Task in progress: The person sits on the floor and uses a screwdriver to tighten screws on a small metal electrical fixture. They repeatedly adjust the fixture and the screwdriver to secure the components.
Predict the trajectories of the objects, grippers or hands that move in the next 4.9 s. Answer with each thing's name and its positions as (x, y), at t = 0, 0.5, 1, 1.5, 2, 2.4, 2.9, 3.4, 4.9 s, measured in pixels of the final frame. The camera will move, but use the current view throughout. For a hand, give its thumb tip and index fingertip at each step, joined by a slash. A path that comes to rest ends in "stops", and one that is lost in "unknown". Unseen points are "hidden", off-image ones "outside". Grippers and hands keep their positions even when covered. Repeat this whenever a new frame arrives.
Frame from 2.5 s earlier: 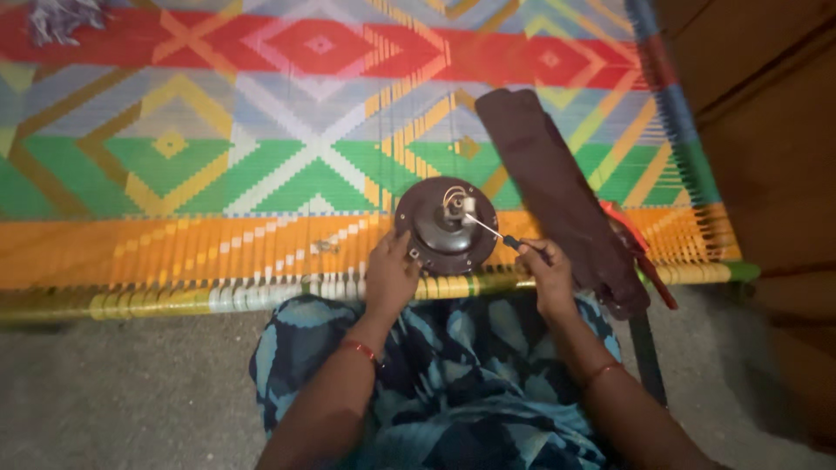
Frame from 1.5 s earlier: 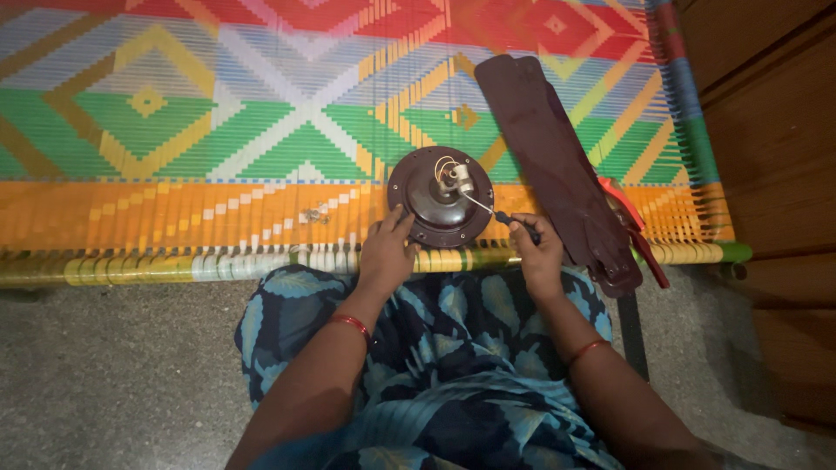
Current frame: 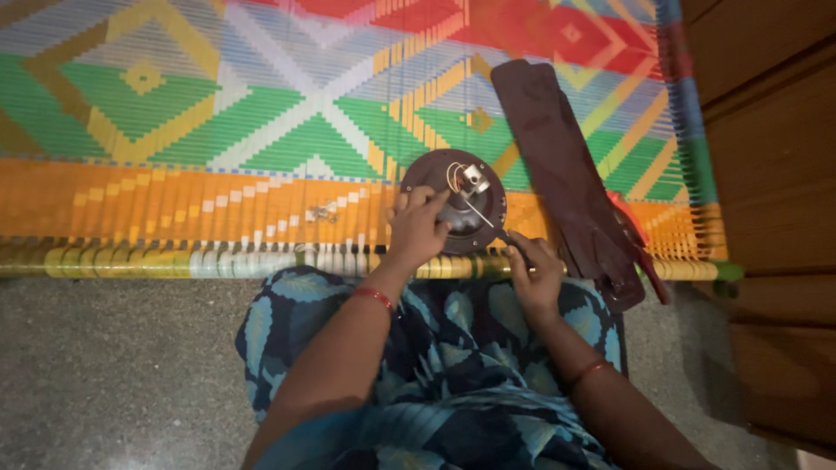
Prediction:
black-handled screwdriver: (500, 232) (499, 228) (498, 229) (546, 200) (520, 189) (503, 191) (498, 197) (497, 199) (482, 233)
left hand: (447, 227)/(447, 193) (456, 237)/(453, 198) (455, 239)/(456, 199) (432, 203)/(436, 189) (456, 238)/(455, 192) stops
right hand: (511, 249)/(512, 232) (510, 244)/(512, 227) (510, 245)/(511, 228) (552, 234)/(547, 210) (501, 205)/(504, 196) (485, 201)/(482, 185) (480, 208)/(476, 193) (481, 209)/(477, 195) (482, 245)/(478, 222)

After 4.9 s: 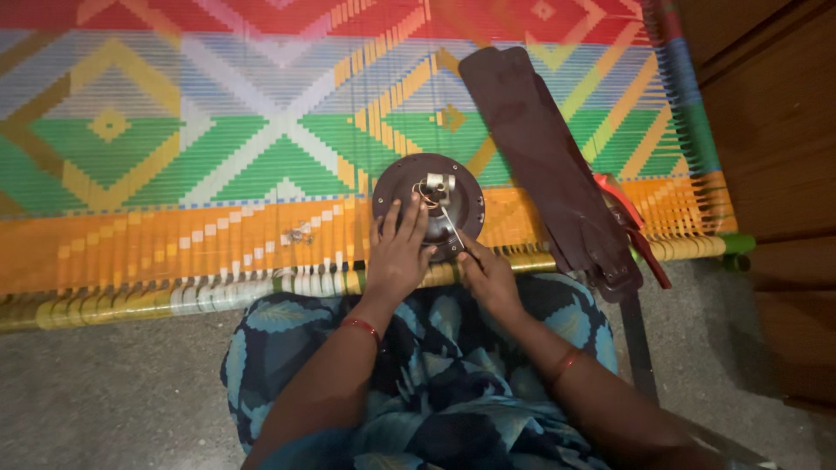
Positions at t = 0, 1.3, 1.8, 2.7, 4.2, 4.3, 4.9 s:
right hand: (462, 255)/(458, 231) (462, 255)/(456, 238) (463, 251)/(454, 237) (467, 246)/(457, 229) stops

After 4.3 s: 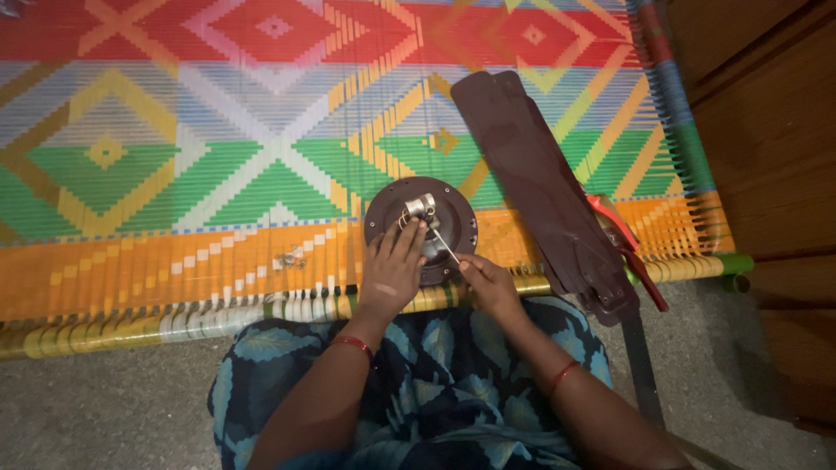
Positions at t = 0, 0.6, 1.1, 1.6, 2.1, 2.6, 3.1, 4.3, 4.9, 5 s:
right hand: (462, 264)/(455, 259) (460, 265)/(457, 254) (449, 275)/(454, 256) (451, 271)/(453, 257) (452, 272)/(455, 256) (449, 271)/(454, 255) (450, 272)/(455, 258) (456, 262)/(449, 247) (458, 272)/(455, 253) (459, 270)/(456, 252)

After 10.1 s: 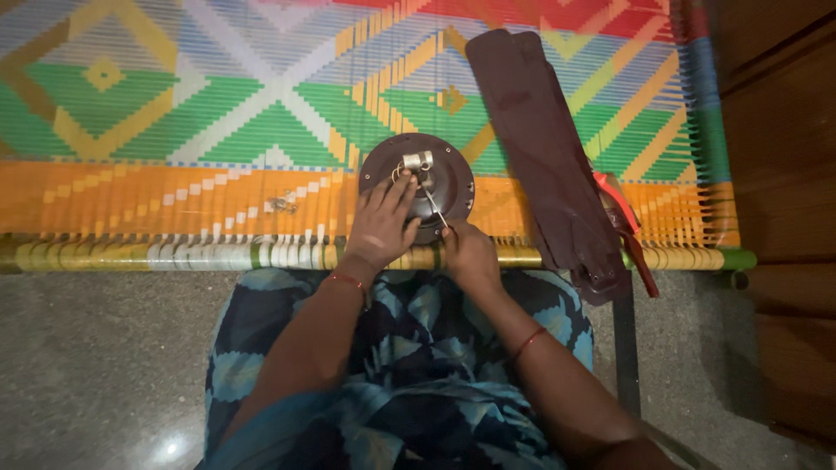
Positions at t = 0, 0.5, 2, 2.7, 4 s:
round dark brown ceiling fan motor: (417, 188) (418, 189) (416, 189) (415, 186) (434, 179)
black-handled screwdriver: (445, 225) (446, 226) (443, 222) (450, 222) (482, 224)
left hand: (417, 222)/(412, 178) (418, 222)/(413, 179) (418, 219)/(415, 180) (418, 216)/(413, 172) (403, 248)/(371, 215)
right hand: (446, 229)/(446, 225) (447, 230)/(447, 227) (447, 223)/(447, 219) (457, 220)/(446, 222) (471, 231)/(476, 217)

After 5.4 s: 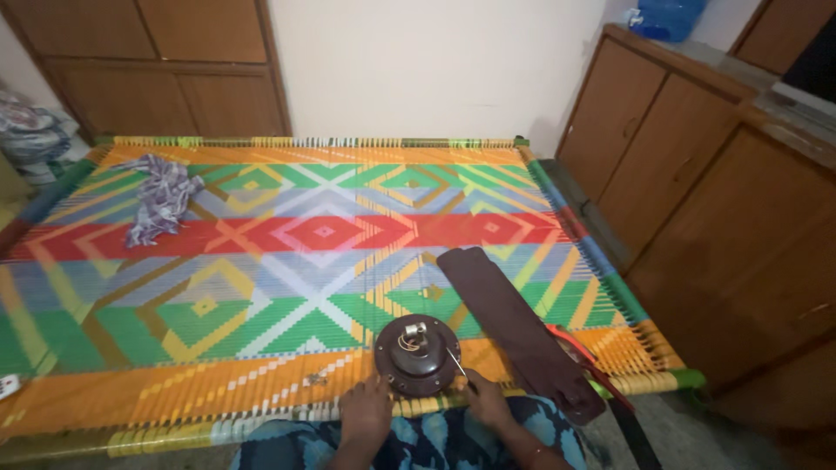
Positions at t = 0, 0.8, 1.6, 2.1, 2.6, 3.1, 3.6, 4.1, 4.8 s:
round dark brown ceiling fan motor: (418, 355) (418, 355) (418, 355) (418, 355) (418, 355) (411, 360) (416, 365) (417, 367) (425, 400)
black-handled screwdriver: (468, 380) (482, 379) (473, 384) (471, 384) (471, 390) (475, 386) (476, 366) (468, 362) (481, 398)
left hand: (391, 401)/(384, 378) (390, 398)/(383, 358) (395, 412)/(391, 379) (394, 415)/(393, 384) (388, 394)/(377, 370) (378, 390)/(374, 366) (379, 386)/(375, 371) (381, 385)/(380, 369) (379, 399)/(383, 396)
right hand: (459, 381)/(460, 368) (474, 386)/(475, 371) (464, 391)/(465, 381) (463, 395)/(470, 376) (461, 399)/(471, 379) (464, 393)/(473, 379) (466, 369)/(472, 365) (457, 360)/(454, 368) (468, 399)/(468, 411)

